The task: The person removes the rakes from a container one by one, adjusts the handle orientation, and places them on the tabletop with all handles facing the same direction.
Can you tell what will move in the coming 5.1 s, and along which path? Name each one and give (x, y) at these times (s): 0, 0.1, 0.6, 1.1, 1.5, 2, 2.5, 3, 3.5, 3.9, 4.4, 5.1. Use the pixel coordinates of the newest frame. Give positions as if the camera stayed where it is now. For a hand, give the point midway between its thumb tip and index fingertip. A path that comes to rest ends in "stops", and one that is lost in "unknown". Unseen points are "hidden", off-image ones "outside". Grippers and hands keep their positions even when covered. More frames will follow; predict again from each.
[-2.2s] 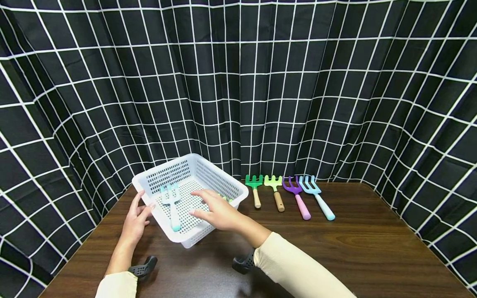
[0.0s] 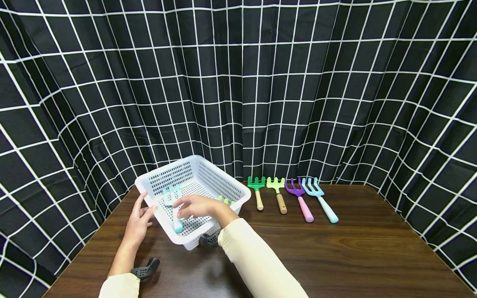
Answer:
light blue hand rake: (175, 208) (175, 208) (175, 207) (180, 206) (179, 206) (182, 198) (184, 193) (186, 192) (183, 193) (186, 194) (197, 193) (213, 200)
right hand: (180, 212) (179, 212) (176, 219) (182, 220) (182, 218) (186, 204) (194, 195) (199, 188) (197, 185) (201, 180) (213, 181) (238, 191)

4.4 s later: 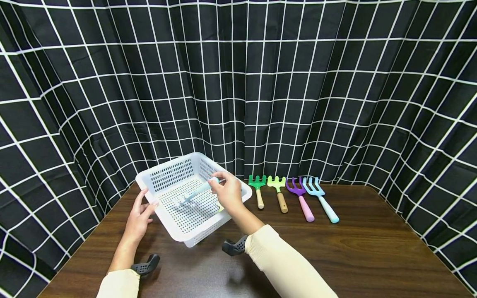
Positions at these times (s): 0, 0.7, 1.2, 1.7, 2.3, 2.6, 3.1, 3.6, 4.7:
light blue hand rake: (198, 191) (215, 198) (228, 197) (242, 198) (259, 197) (269, 196) (286, 192) (305, 191) (335, 194)
right hand: (215, 179) (240, 190) (260, 192) (274, 199) (292, 194) (302, 193) (320, 193) (338, 193) (362, 199)

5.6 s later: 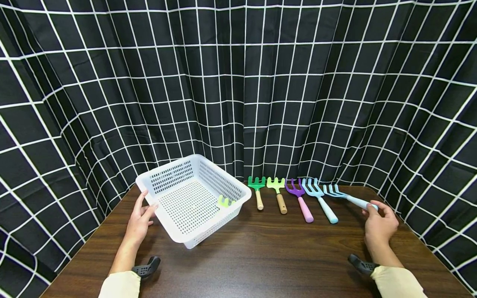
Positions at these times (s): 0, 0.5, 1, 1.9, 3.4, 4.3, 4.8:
right hand: (375, 202) (376, 209) (364, 215) (363, 217) (323, 193) (290, 192) (272, 194)

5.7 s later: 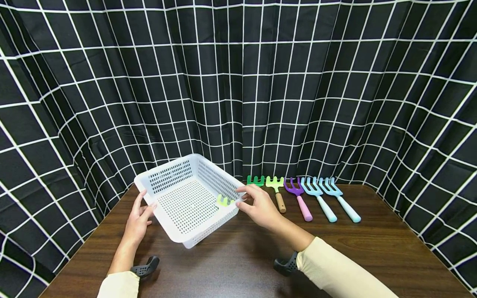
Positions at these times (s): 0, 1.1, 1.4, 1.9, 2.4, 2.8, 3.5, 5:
light green rake with wooden handle: (222, 208) (222, 208) (222, 208) (222, 208) (222, 208) hidden hidden (205, 205)
right hand: (241, 198) (214, 205) (209, 202) (203, 201) (199, 206) (200, 214) stops

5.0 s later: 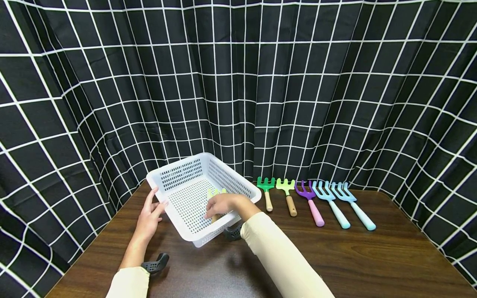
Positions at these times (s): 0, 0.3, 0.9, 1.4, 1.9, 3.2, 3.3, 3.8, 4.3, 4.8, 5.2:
light green rake with wooden handle: (216, 205) (214, 205) (215, 204) (215, 196) (215, 195) (216, 197) (217, 197) (219, 197) (224, 203) (236, 203) (249, 198)
right hand: (211, 216) (208, 214) (210, 215) (210, 203) (214, 197) (226, 181) (227, 181) (233, 183) (239, 191) (255, 192) (268, 190)

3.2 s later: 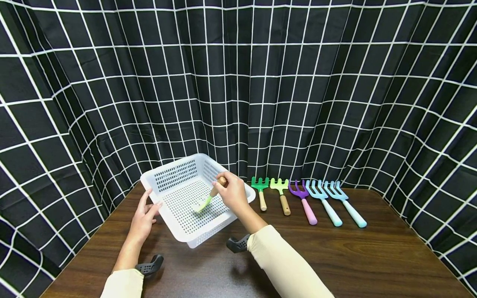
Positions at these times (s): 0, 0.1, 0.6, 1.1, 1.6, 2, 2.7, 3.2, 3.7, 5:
light green rake with wooden handle: (210, 197) (211, 197) (213, 197) (218, 203) (229, 203) (242, 197) (263, 196) (271, 196) (287, 196) (331, 195)
right hand: (220, 181) (221, 181) (227, 183) (233, 190) (248, 192) (262, 190) (287, 194) (295, 194) (312, 193) (356, 191)

